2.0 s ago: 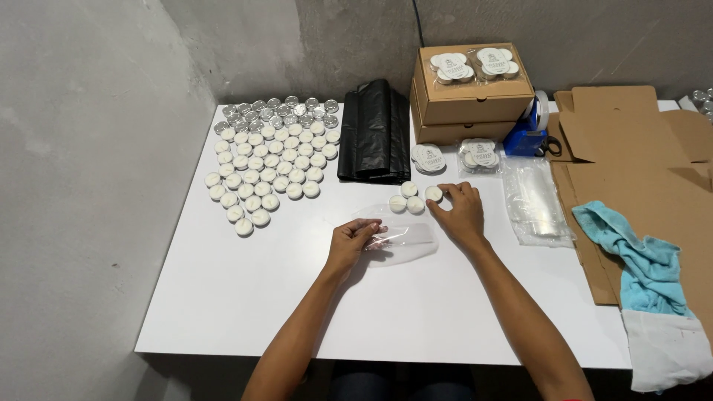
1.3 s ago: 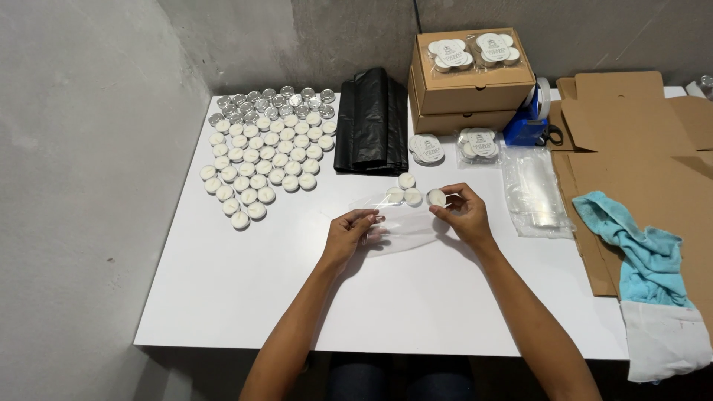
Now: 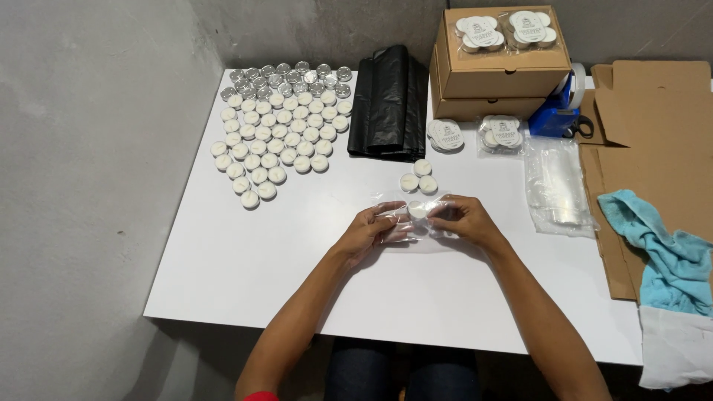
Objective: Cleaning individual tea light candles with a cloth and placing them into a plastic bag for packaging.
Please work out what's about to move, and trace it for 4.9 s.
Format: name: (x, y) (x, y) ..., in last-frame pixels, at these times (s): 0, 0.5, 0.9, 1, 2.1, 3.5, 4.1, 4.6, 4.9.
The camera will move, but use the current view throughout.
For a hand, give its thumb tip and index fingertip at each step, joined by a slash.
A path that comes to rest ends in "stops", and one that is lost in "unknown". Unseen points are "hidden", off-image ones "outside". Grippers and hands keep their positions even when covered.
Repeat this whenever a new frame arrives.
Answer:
white tea light candle: (417, 208) (414, 204) (407, 209) (401, 209) (387, 202) (396, 210) stops
white tea light candle: (428, 185) (428, 185) (428, 185) (428, 185) (428, 185) (424, 218) (417, 216) (410, 233) (405, 235)
right hand: (429, 226)/(428, 215) (431, 219)/(429, 209) (430, 219)/(424, 209) (432, 220)/(418, 212) (470, 192)/(453, 188) (431, 229)/(425, 211) (430, 219)/(422, 208) (426, 227)/(420, 222) (427, 231)/(420, 230)

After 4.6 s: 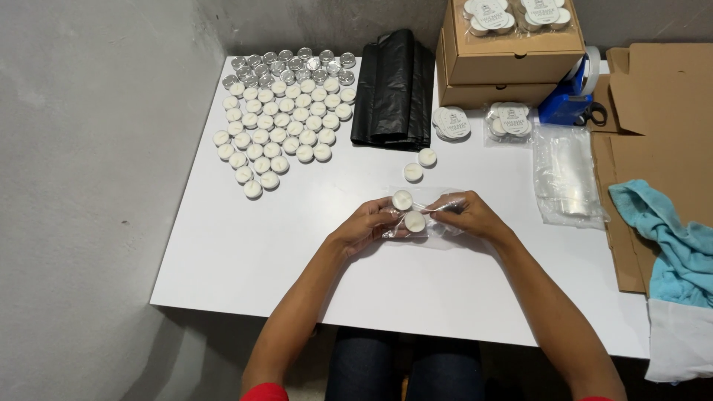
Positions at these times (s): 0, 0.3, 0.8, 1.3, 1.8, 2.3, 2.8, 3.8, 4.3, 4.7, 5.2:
clear plastic bag: (426, 217) (424, 217) (425, 216) (421, 209) (401, 195) (406, 194) (413, 202) (416, 203) (414, 194) (413, 191) (404, 186)
white tea light candle: (402, 200) (403, 201) (404, 200) (391, 194) (372, 183) (377, 182) (389, 192) (390, 193) (384, 189) (382, 188) (372, 184)
white tea light candle: (414, 222) (409, 223) (402, 221) (397, 215) (383, 201) (384, 202) (395, 212) (394, 213) (389, 208) (389, 208) (381, 203)
white tea light candle: (427, 157) (427, 157) (427, 157) (427, 157) (428, 157) (452, 151) (414, 190) (414, 206) (408, 202) (408, 201) (399, 195)
white tea light candle: (413, 173) (413, 173) (413, 173) (413, 173) (413, 173) (413, 173) (413, 173) (413, 173) (413, 173) (425, 174) (435, 168)
left hand: (399, 217)/(408, 202) (399, 215)/(410, 200) (397, 216)/(407, 195) (388, 200)/(398, 192) (367, 183)/(380, 177) (363, 179)/(387, 177) (382, 195)/(398, 186) (389, 199)/(402, 188) (376, 189)/(395, 180) (373, 187)/(394, 179) (363, 182)/(382, 174)
right hand: (430, 216)/(425, 211) (431, 219)/(425, 218) (432, 215)/(420, 221) (461, 182)/(450, 169) (430, 170)/(438, 154) (450, 165)/(456, 141) (423, 202)/(410, 176) (429, 193)/(422, 195) (438, 176)/(436, 160) (435, 180)/(441, 161) (437, 183)/(435, 158)

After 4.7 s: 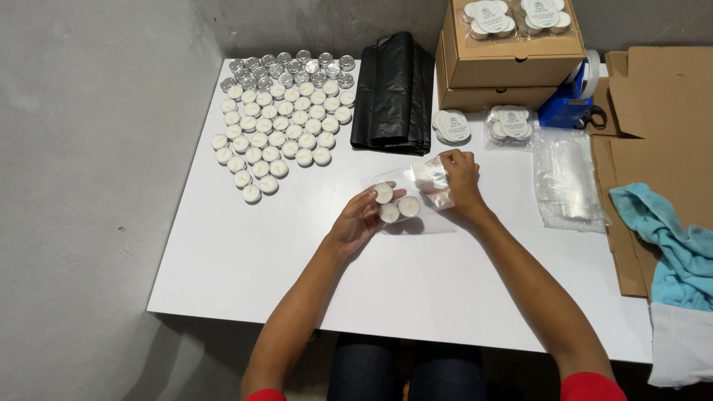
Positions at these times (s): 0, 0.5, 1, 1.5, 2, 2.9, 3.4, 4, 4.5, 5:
clear plastic bag: (413, 195) (404, 190) (411, 200) (412, 200) (408, 191) (419, 196) (434, 200) (429, 200) stops
white tea light candle: (382, 193) (372, 188) (388, 197) (385, 196) (380, 197) (408, 212) (423, 217) (416, 217) stops
white tea light candle: (389, 213) (381, 207) (394, 216) (392, 216) (391, 214) (429, 212) (443, 217) stops
white tea light candle: (409, 206) (399, 199) (414, 211) (412, 212) (410, 204) (431, 195) (445, 200) (439, 200) stops
white tea light candle: (424, 178) (436, 173) (417, 187) (406, 191) (397, 185) (410, 196) (425, 199) (419, 201) stops
left hand: (373, 192)/(394, 183) (363, 187)/(382, 178) (381, 197)/(399, 188) (382, 197)/(398, 189) (376, 194)/(392, 179) (400, 194)/(404, 181) (418, 195)/(422, 183) (410, 189)/(427, 183) (412, 182)/(432, 176) (410, 184)/(429, 176)
right hand: (435, 183)/(440, 165) (437, 188)/(436, 162) (421, 200)/(415, 177) (424, 188)/(417, 186) (447, 160)/(418, 169) (432, 184)/(429, 177) (447, 185)/(441, 184) (459, 178)/(451, 177) (453, 135)/(468, 122) (477, 129)/(481, 118)

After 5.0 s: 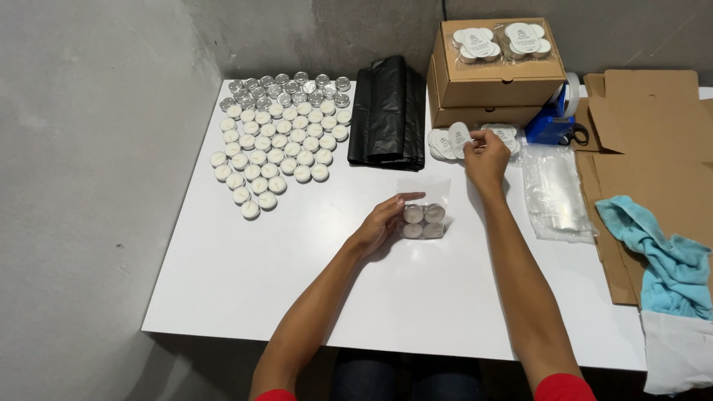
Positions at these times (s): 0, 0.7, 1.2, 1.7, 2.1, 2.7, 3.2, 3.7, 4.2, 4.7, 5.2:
white printed paper label: (458, 138) (431, 170) (423, 194) (423, 203) (418, 210) (417, 221) (416, 221) (418, 203) (427, 195) (418, 221) (421, 225)
left hand: (406, 199)/(425, 191) (404, 201)/(422, 191) (403, 207)/(417, 193) (401, 209)/(418, 194) (398, 210)/(415, 197) stops
right hand: (468, 146)/(471, 136) (444, 165)/(432, 140) (430, 178)/(427, 174) (431, 186)/(425, 185) (429, 196)/(419, 194) (420, 198)/(424, 211) (408, 200)/(427, 220) (428, 188)/(428, 193) (430, 184)/(424, 179) (424, 205)/(412, 194) (424, 212)/(413, 200)

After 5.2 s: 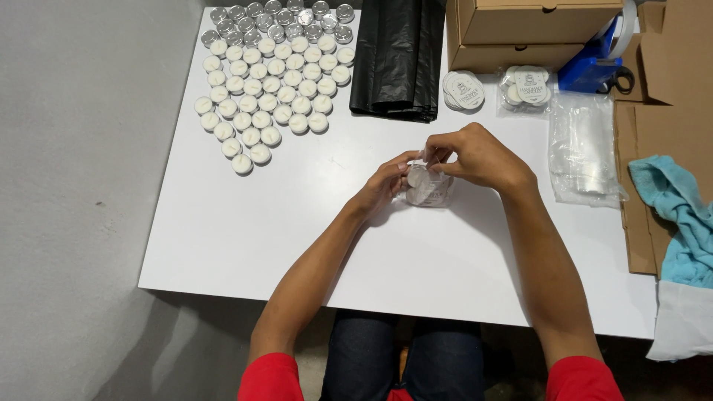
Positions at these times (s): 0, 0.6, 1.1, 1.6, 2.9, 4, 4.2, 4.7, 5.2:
clear plastic bag: (429, 179) (431, 176) (435, 175) (430, 172) (435, 162) (437, 167) (439, 170) (438, 174) (438, 176)
left hand: (403, 166)/(427, 153) (412, 172)/(434, 153) (417, 161)/(438, 150) (406, 158)/(431, 146) (410, 161)/(411, 162) (409, 167)/(413, 173) (412, 171)/(415, 179) (413, 175)/(410, 186) (411, 169)/(409, 153)
right hand: (436, 171)/(424, 157) (448, 138)/(443, 136) (458, 164)/(455, 158) (449, 171)/(445, 162) (461, 161)/(462, 173) (465, 164)/(464, 169) (468, 164)/(467, 179) (469, 170)/(461, 167) (451, 181)/(460, 177)

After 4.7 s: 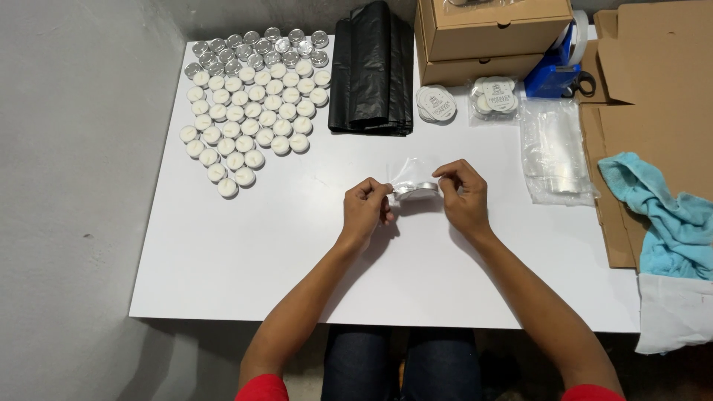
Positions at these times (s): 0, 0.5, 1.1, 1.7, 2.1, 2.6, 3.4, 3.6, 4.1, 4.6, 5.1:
left hand: (391, 188)/(388, 199) (388, 182)/(385, 167) (401, 190)/(400, 175) (391, 175)/(390, 170) (390, 177)/(391, 171) (390, 180)/(389, 162) (403, 190)/(403, 176) (399, 188)/(398, 166) (407, 200)/(402, 168) (402, 191)/(398, 184) (400, 188)/(398, 184)
right hand: (445, 179)/(436, 177) (428, 191)/(436, 186) (425, 196)/(428, 177) (423, 177)/(422, 169) (424, 178)/(424, 164) (420, 182)/(422, 165) (423, 187)/(430, 174) (425, 183)/(431, 171) (422, 186)/(427, 173) (423, 192)/(426, 173) (568, 70)/(564, 66)

